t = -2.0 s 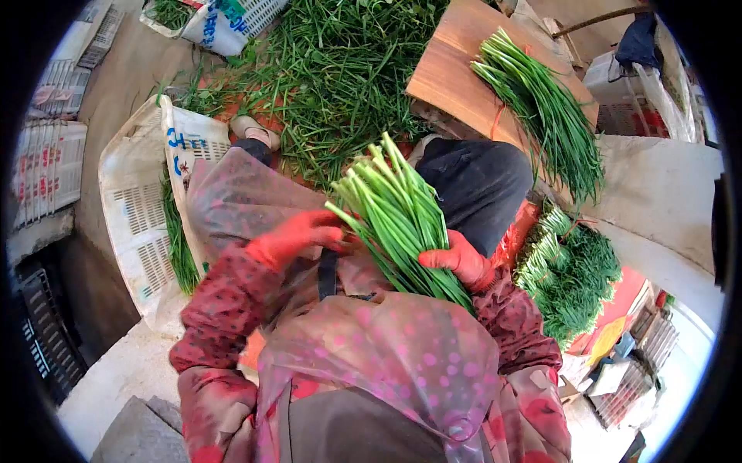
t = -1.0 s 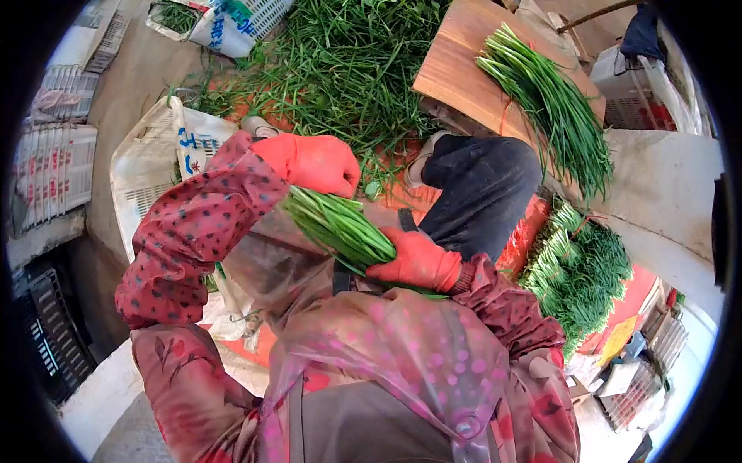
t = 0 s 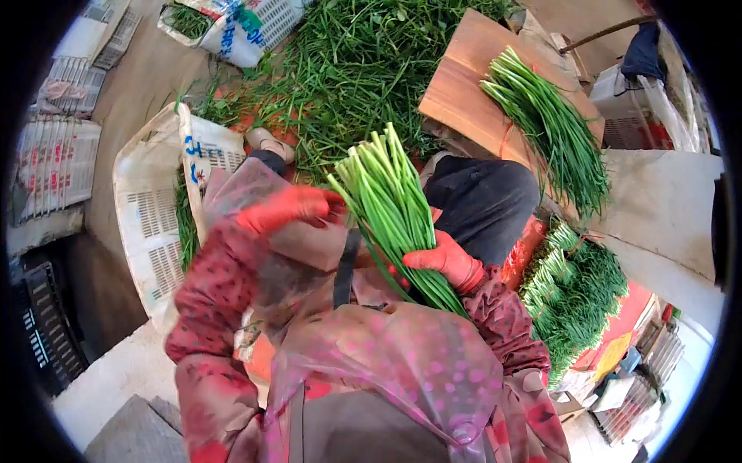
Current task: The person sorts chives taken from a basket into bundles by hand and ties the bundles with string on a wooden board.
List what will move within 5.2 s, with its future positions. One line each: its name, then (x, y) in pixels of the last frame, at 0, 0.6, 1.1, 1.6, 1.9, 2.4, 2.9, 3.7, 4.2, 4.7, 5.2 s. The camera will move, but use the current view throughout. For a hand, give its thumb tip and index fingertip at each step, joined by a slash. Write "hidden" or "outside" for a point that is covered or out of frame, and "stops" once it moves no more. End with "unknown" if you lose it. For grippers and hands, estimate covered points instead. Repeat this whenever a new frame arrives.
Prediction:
bunch of green chives: (400, 222) (411, 221) (398, 218) (404, 224) (412, 229) (409, 229) (413, 231) (394, 211) (456, 220) (418, 226) (409, 234)
left hand: (323, 206)/(339, 203) (375, 172)/(422, 152) (369, 165)/(398, 153) (387, 171)/(406, 155) (393, 179)/(407, 159) (400, 184)/(406, 161) (397, 197)/(411, 169) (385, 178)/(401, 168) (388, 201)/(417, 197) (341, 174)/(352, 151) (352, 197)/(368, 179)
right hand: (406, 261)/(392, 244) (402, 112)/(394, 81) (387, 227)/(393, 159) (402, 216)/(408, 193) (426, 195)/(427, 186) (413, 180)/(418, 174) (328, 48)/(311, 57) (392, 248)/(416, 181) (460, 246)/(435, 221) (422, 264)/(399, 246) (413, 270)/(397, 256)

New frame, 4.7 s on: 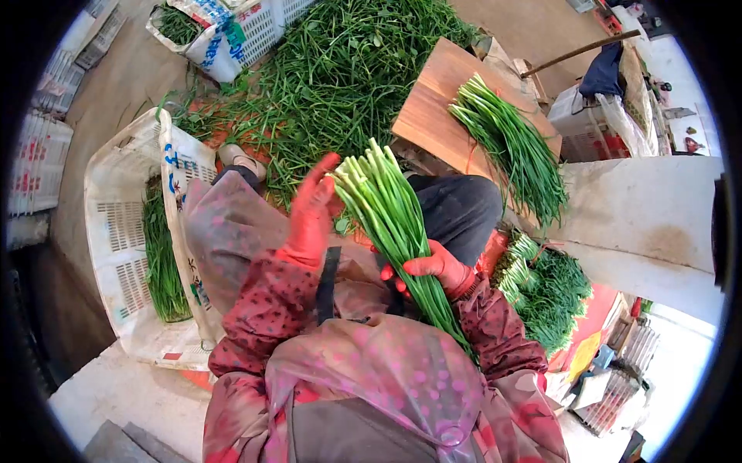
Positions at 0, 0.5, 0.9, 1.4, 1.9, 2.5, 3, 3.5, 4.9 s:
bunch of green chives: (402, 231) (391, 241) (392, 242) (390, 243) (385, 236) (386, 246) (382, 258) (379, 252) (206, 245)
left hand: (331, 184)/(339, 165) (341, 206)/(359, 188) (346, 205)/(354, 198) (284, 156)/(278, 156) (351, 188)/(390, 175) (355, 190)/(370, 172) (363, 199)/(380, 195) (333, 176)/(345, 165) (63, 284)/(64, 253)
right hand: (410, 264)/(383, 251) (398, 273)/(380, 262) (399, 272)/(381, 262) (399, 276)/(383, 267) (399, 269)/(368, 267) (381, 199)/(387, 185) (395, 82)/(397, 75) (304, 149)/(310, 133) (289, 246)/(286, 234)

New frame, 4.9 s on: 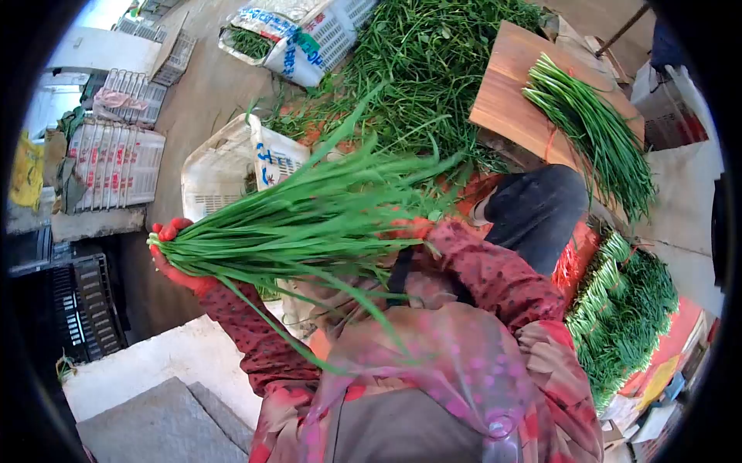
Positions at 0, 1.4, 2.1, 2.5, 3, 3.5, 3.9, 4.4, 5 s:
bunch of green chives: (290, 226) (606, 73) (594, 114) (591, 116) (585, 119) (595, 127) (601, 127) (603, 130) (607, 133)
red tying string: (548, 144) (548, 144) (548, 144) (548, 144) (548, 144) (544, 141) (572, 133) (574, 140) (579, 99)
left hand: (154, 250)/(157, 227) (548, 112)/(550, 77) (575, 127)/(587, 84) (563, 114)/(581, 90) (558, 118)/(573, 92) (556, 120)/(574, 92) (557, 125)/(577, 92) stops
right hand: (371, 231)/(370, 221) (624, 98)/(623, 80) (593, 125)/(592, 97) (581, 80)/(581, 73) (582, 99)/(580, 92) (550, 158)/(549, 154) (567, 135)/(561, 137) (572, 137)/(568, 139) (582, 98)/(583, 103)

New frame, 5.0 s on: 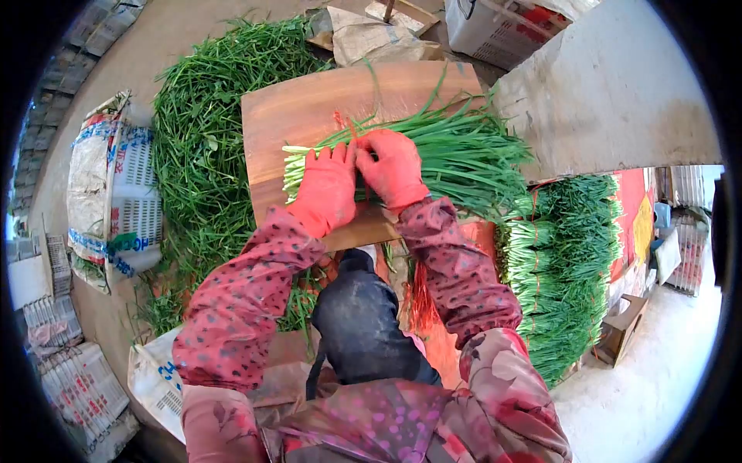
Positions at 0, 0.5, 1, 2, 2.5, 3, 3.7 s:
bunch of green chives: (417, 162) (416, 157) (416, 157) (416, 157) (404, 162) (405, 165) (437, 102)
red tying string: (357, 150) (364, 147) (366, 149) (368, 167) (367, 164) (364, 171) (334, 168)
left hand: (356, 194)/(351, 145) (347, 124)/(333, 126) (356, 128)/(348, 131) (360, 131)/(355, 134) (368, 191)/(351, 132) (361, 188)/(348, 143) (369, 196)/(337, 100)
right hand: (357, 149)/(364, 150) (363, 144)/(369, 146) (364, 143)/(371, 146) (359, 140)/(367, 137) (365, 132)/(360, 133) (380, 242)/(371, 239) (371, 202)/(378, 158)

